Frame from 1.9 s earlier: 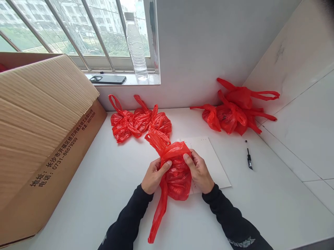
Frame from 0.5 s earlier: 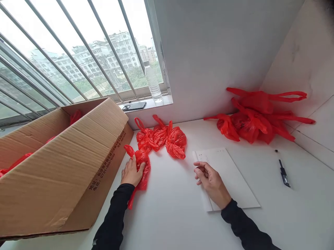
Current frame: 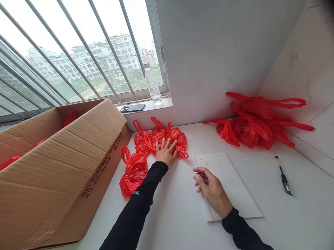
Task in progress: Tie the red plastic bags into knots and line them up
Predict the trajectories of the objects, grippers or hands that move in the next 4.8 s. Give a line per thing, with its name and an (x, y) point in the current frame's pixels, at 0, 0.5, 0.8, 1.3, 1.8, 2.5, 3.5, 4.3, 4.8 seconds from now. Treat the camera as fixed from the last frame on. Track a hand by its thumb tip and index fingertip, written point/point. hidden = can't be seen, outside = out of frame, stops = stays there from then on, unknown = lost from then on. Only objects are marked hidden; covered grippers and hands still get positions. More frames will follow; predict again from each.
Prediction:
red plastic bag: (227, 131) (227, 131) (227, 131) (227, 131) (227, 131) (227, 125) (201, 148) (197, 152) (185, 159)
red plastic bag: (176, 142) (173, 136) (173, 136) (177, 131) (181, 132) (174, 131) stops
left hand: (177, 150)/(176, 140) (154, 155)/(146, 148) (153, 151)/(147, 144) (200, 139)/(197, 134) (186, 142)/(190, 137) (236, 139)/(233, 130) (212, 203)/(219, 195) (197, 173)/(198, 161) (178, 167)/(173, 155)
right hand: (196, 174)/(194, 171) (197, 173)/(193, 171) (196, 173)/(192, 171) (196, 171)/(193, 171) (196, 170)/(192, 171) (200, 165)/(199, 169) (215, 158)/(211, 160) (209, 165)/(203, 155) (208, 164)/(203, 159)

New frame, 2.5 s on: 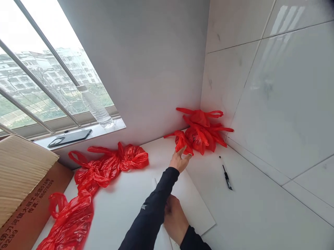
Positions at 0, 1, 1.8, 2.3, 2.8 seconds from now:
red plastic bag: (183, 143) (159, 176) (153, 184) (145, 193) (142, 202)
left hand: (190, 156)/(187, 147) outside/(171, 239) (150, 216)/(155, 195) (131, 214)/(128, 195) (133, 209)/(141, 200)
right hand: (157, 200)/(156, 206) (169, 187)/(168, 188) (161, 201)/(157, 187) (161, 199)/(159, 191) (143, 240)/(135, 232)

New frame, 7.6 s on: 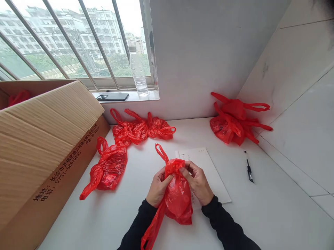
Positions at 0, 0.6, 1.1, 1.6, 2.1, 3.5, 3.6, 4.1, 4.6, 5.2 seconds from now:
red plastic bag: (177, 190) (177, 189) (182, 185) (178, 183) (180, 183) (170, 175) (170, 174) (172, 177) (175, 174) (172, 168)
left hand: (175, 174)/(177, 166) (175, 173)/(177, 168) (175, 178)/(177, 167) (172, 176)/(174, 166) (173, 175)/(174, 168) (167, 168)/(163, 164) (167, 171)/(164, 165) (170, 170)/(165, 164) (166, 168)/(167, 161) (166, 168)/(160, 155)
right hand: (181, 168)/(178, 166) (182, 167)/(179, 166) (188, 162)/(184, 159) (188, 162)/(183, 159) (182, 167)/(181, 170) (177, 173)/(179, 163) (177, 173)/(178, 166) (178, 174)/(179, 163) (184, 165)/(183, 158) (170, 189)/(173, 162)

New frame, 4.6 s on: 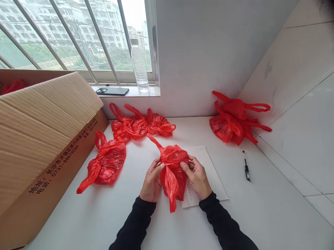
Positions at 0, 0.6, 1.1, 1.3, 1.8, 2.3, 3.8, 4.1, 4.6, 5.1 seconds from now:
red plastic bag: (174, 172) (171, 165) (183, 161) (185, 161) (181, 159) (173, 163) (178, 155) (167, 160) (168, 162) (163, 168)
left hand: (165, 164)/(165, 158) (165, 165)/(159, 151) (168, 168)/(166, 156) (166, 165)/(164, 164) (167, 164)/(169, 156) (163, 163)/(162, 157) (173, 165)/(172, 169) (167, 164)/(169, 158) (168, 166)/(169, 161) (161, 162)/(164, 161)
right hand: (182, 163)/(182, 156) (168, 186)/(171, 159) (192, 157)/(189, 154) (198, 155)/(193, 153) (200, 154)/(192, 151) (189, 159)/(187, 153) (189, 163)/(187, 157) (175, 177)/(169, 174) (174, 174)/(174, 162) (176, 177)/(172, 178)

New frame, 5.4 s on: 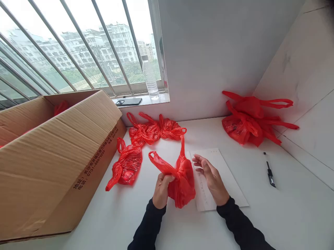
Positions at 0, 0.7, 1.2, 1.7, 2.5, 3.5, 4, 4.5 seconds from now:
red plastic bag: (182, 181) (184, 192) (189, 192) (150, 159) (146, 157) stops
red plastic bag: (238, 129) (238, 129) (238, 129) (238, 129) (238, 129) (238, 129) (238, 129) (220, 139)
left hand: (174, 174)/(174, 178) (177, 183)/(186, 188) (190, 187)/(194, 169) (155, 155)/(152, 142) (178, 144)/(175, 133) (175, 147)/(176, 140) (179, 159)/(180, 154) (180, 160)/(182, 157)
right hand: (202, 163)/(194, 158) (199, 163)/(194, 165) (202, 164)/(197, 158) (201, 163)/(197, 155) (199, 162)/(195, 160) (197, 157)/(192, 157) (235, 138)/(235, 132) unknown

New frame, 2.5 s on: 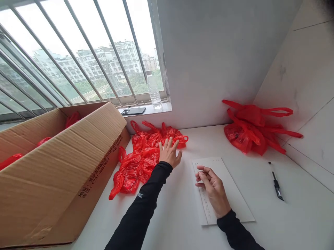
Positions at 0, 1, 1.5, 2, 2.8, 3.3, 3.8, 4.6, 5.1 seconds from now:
red plastic bag: (241, 137) (241, 137) (241, 137) (222, 147) (186, 167) (194, 176) (189, 173) (191, 176) (193, 178)
left hand: (181, 152)/(178, 141) (178, 155)/(179, 148) (181, 168)/(183, 163) (183, 169)/(185, 165) (173, 166)/(176, 162) (185, 173)/(186, 161) (184, 171)/(181, 161) (191, 175)/(188, 165) (183, 168)/(187, 165)
right hand: (201, 171)/(198, 169) (199, 166)/(195, 166) (238, 146)/(238, 141) unknown

